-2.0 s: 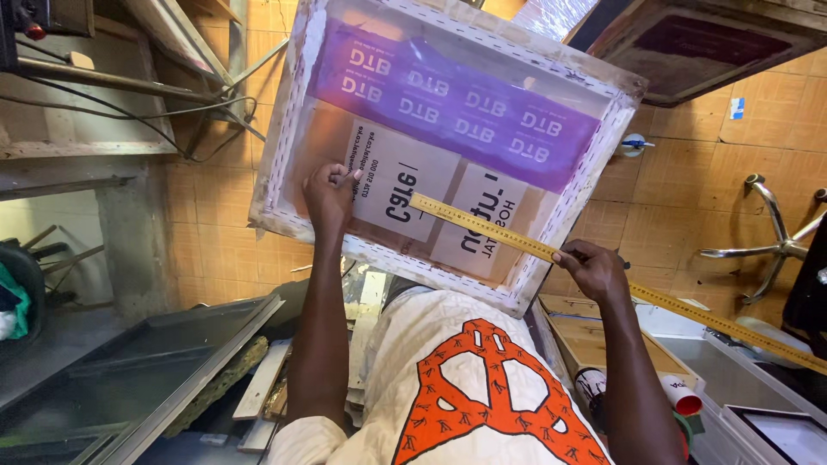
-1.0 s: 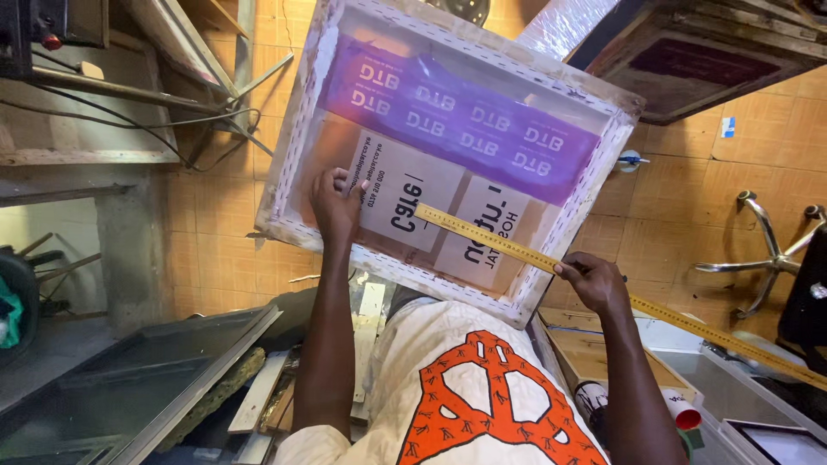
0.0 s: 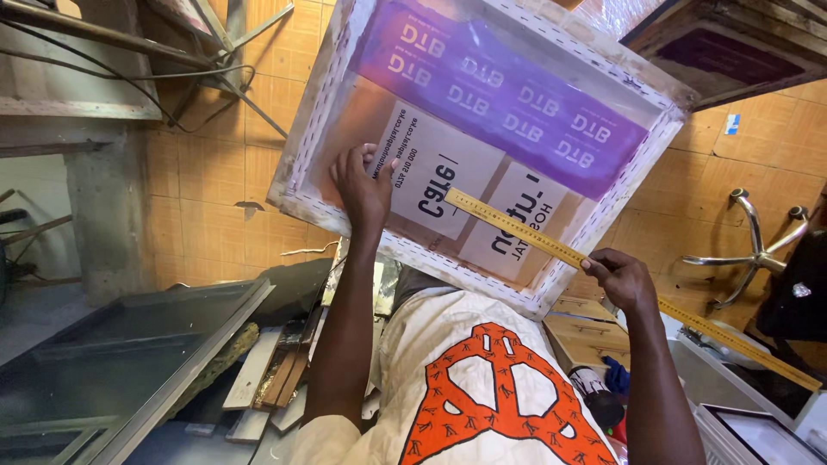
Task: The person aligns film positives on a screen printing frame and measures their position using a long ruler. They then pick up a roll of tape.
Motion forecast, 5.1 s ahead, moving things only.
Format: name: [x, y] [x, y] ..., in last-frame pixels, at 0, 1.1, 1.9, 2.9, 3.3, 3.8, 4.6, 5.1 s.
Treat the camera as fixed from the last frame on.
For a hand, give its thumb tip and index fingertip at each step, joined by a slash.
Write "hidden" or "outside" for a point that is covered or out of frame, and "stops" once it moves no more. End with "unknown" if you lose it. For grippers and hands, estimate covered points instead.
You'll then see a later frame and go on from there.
long yellow ruler: [634, 291] [629, 287] [633, 288] [636, 291] [623, 288] [570, 141] [568, 167] [568, 167]
left hand: [393, 161]/[372, 147] [398, 165]/[376, 149] [390, 158]/[383, 157] [391, 155]/[379, 149] [386, 158]/[373, 146] [353, 187]/[357, 171] [360, 192]/[359, 183] [359, 191]/[358, 183]
right hand: [587, 265]/[585, 262] [587, 261]/[588, 258] [588, 261]/[587, 259] [588, 262]/[587, 261] [592, 269]/[591, 267] [572, 125]/[569, 115] [498, 181]/[512, 165] [468, 233]/[485, 205]

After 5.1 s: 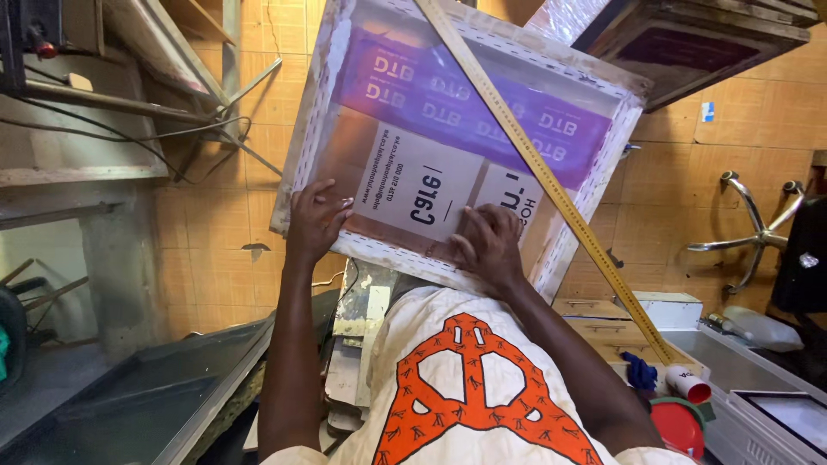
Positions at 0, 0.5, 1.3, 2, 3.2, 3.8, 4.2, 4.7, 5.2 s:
yellow tape roll: hidden hidden hidden hidden outside outside outside outside [736, 391]
left hand: [351, 211]/[349, 203] [345, 204]/[344, 199] [446, 207]/[447, 205] [759, 230]/[735, 238] outside outside outside [674, 308]/[693, 296] [618, 319]/[627, 310]
right hand: [457, 236]/[468, 208] [567, 222]/[580, 215] [564, 215]/[579, 205] [747, 246]/[746, 233] outside outside outside outside [740, 421]/[725, 388]

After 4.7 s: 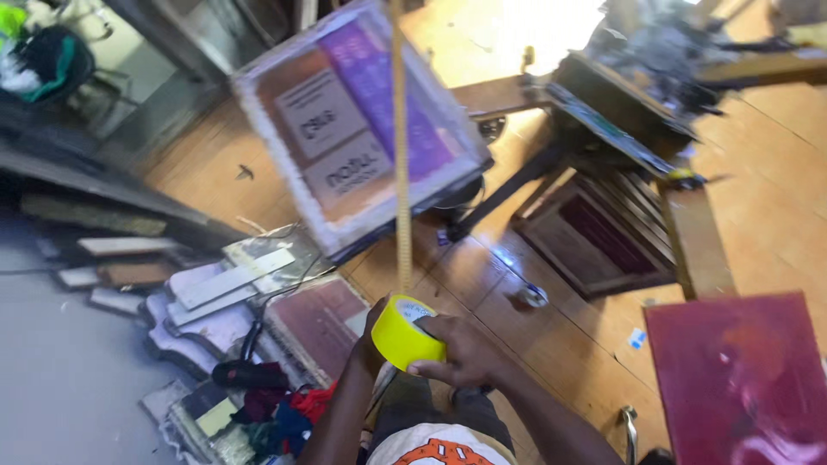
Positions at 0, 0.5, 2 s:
yellow tape roll: [410, 332] [335, 287] [292, 161]
left hand: [395, 292]/[419, 303] [349, 262]/[361, 264] [316, 173]/[328, 178]
right hand: [412, 370]/[410, 335] [320, 312]/[337, 293] [275, 187]/[296, 180]

